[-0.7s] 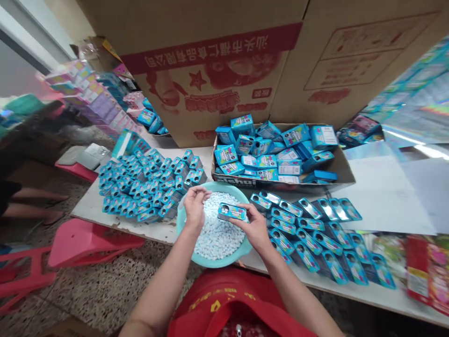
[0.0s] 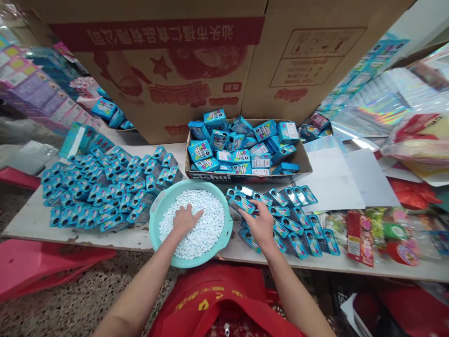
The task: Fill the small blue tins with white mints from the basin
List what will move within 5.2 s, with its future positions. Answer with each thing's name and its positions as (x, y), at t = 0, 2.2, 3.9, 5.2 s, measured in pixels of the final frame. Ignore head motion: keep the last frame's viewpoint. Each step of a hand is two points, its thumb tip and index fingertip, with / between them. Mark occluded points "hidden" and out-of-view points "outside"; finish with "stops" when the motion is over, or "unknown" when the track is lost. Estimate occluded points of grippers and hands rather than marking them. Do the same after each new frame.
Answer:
small blue tin: (242, 203) (241, 183) (216, 220) (200, 216)
left hand: (201, 210)/(190, 206) (185, 206)/(189, 208) (180, 207)/(186, 210) (183, 190)/(184, 196)
right hand: (242, 208)/(248, 202) (236, 177)/(229, 170) (215, 210)/(218, 204) (193, 222)/(195, 212)

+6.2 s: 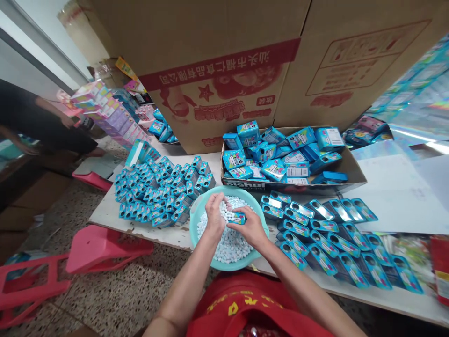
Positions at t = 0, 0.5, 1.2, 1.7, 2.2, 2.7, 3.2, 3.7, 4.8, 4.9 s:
small blue tin: (237, 218) (236, 218) (235, 217) (235, 215) (239, 215) (265, 216) (253, 214) (237, 216) (241, 217) (239, 221)
left hand: (223, 192)/(222, 198) (224, 192)/(224, 198) (222, 191)/(225, 196) (223, 193)/(225, 197) (221, 190)/(223, 194) (243, 212)/(237, 208) (231, 205)/(230, 209) (221, 193)/(222, 198) (226, 188)/(229, 197) (225, 188)/(228, 198)
right hand: (227, 221)/(231, 211) (225, 222)/(230, 211) (224, 222)/(230, 210) (225, 219)/(231, 209) (230, 223)/(235, 210) (258, 220)/(263, 209) (245, 219)/(251, 209) (227, 221)/(233, 211) stops

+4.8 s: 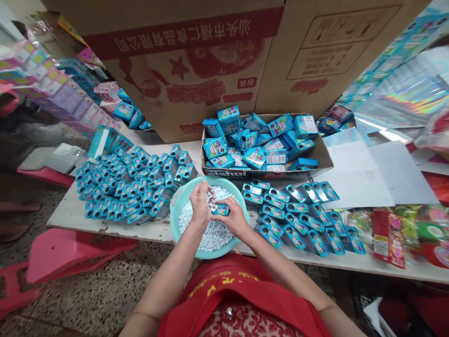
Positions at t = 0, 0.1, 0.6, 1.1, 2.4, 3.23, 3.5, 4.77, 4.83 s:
small blue tin: (221, 210) (219, 214) (221, 213) (221, 214) (289, 229) stops
small blue tin: (255, 157) (255, 157) (255, 157) (255, 157) (255, 157) (254, 157) (258, 155) (221, 211) (223, 212)
left hand: (205, 181)/(208, 190) (203, 182)/(207, 192) (202, 185)/(207, 196) (205, 186)/(208, 197) (222, 202)/(212, 198) (224, 211)/(222, 209) (217, 202)/(213, 203) (214, 196)/(213, 197) (215, 195)/(214, 197)
right hand: (209, 216)/(215, 206) (208, 218)/(214, 207) (211, 217)/(215, 205) (213, 218)/(217, 206) (286, 230)/(292, 225) (250, 153)/(259, 153) (257, 157)/(266, 154) (214, 230)/(219, 200) (214, 228)/(221, 201)

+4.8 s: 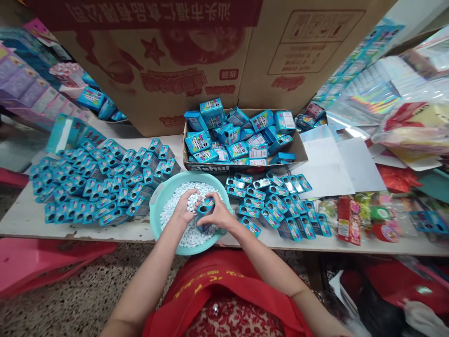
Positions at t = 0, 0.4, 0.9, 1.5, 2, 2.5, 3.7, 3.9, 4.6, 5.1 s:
small blue tin: (206, 207) (207, 205) (201, 204) (202, 207) (207, 201) (214, 195) (200, 204) stops
left hand: (197, 190)/(197, 193) (185, 181)/(187, 185) (184, 181)/(185, 189) (186, 180)/(188, 187) (182, 177)/(185, 182) (212, 204)/(210, 201) (180, 179)/(183, 187) (181, 178)/(184, 186) (185, 180)/(187, 189) (187, 182)/(188, 188)
right hand: (197, 224)/(204, 195) (200, 213)/(208, 200) (195, 211)/(199, 201) (197, 211)/(200, 201) (202, 206)/(206, 197) (208, 199)/(213, 191) (196, 211)/(200, 202) stops

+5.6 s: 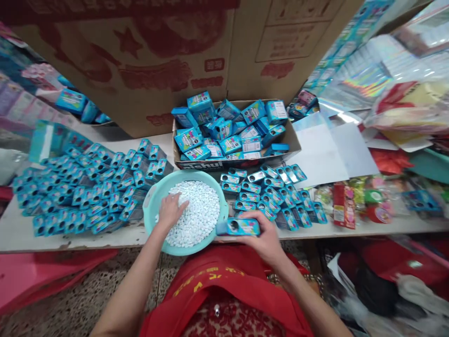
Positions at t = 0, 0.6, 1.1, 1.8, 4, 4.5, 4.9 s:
small blue tin: (240, 227) (280, 228) (289, 237) (284, 225) (279, 230) stops
small blue tin: (189, 139) (189, 139) (189, 139) (189, 139) (190, 206) (195, 204) (194, 209)
left hand: (188, 199)/(184, 196) (196, 199)/(186, 198) (182, 193)/(182, 197) (184, 202)/(173, 202) (186, 194)/(189, 194) (166, 187)/(172, 191) (170, 185)/(174, 188)
right hand: (235, 236)/(242, 221) (277, 227)/(284, 227) (283, 236)/(291, 233) (277, 226)/(296, 223) (191, 221)/(187, 194) (189, 214)/(194, 201) (186, 213)/(190, 204)

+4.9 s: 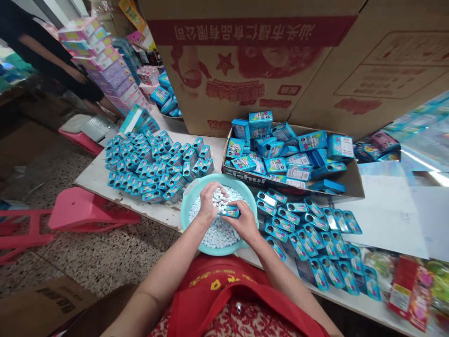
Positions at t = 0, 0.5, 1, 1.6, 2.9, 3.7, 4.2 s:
small blue tin: (230, 212) (230, 209) (229, 211) (229, 210) (252, 212) (233, 213) (236, 216)
left hand: (220, 183)/(220, 187) (222, 184)/(221, 189) (221, 184)/(222, 188) (220, 183)/(223, 197) (226, 204)/(223, 207) (224, 183)/(223, 187) (227, 184)/(226, 193)
right hand: (223, 212)/(228, 206) (222, 210)/(228, 204) (222, 211)/(227, 204) (222, 211)/(228, 204) (245, 212)/(253, 205) (225, 213)/(231, 206) (228, 216)/(233, 209)

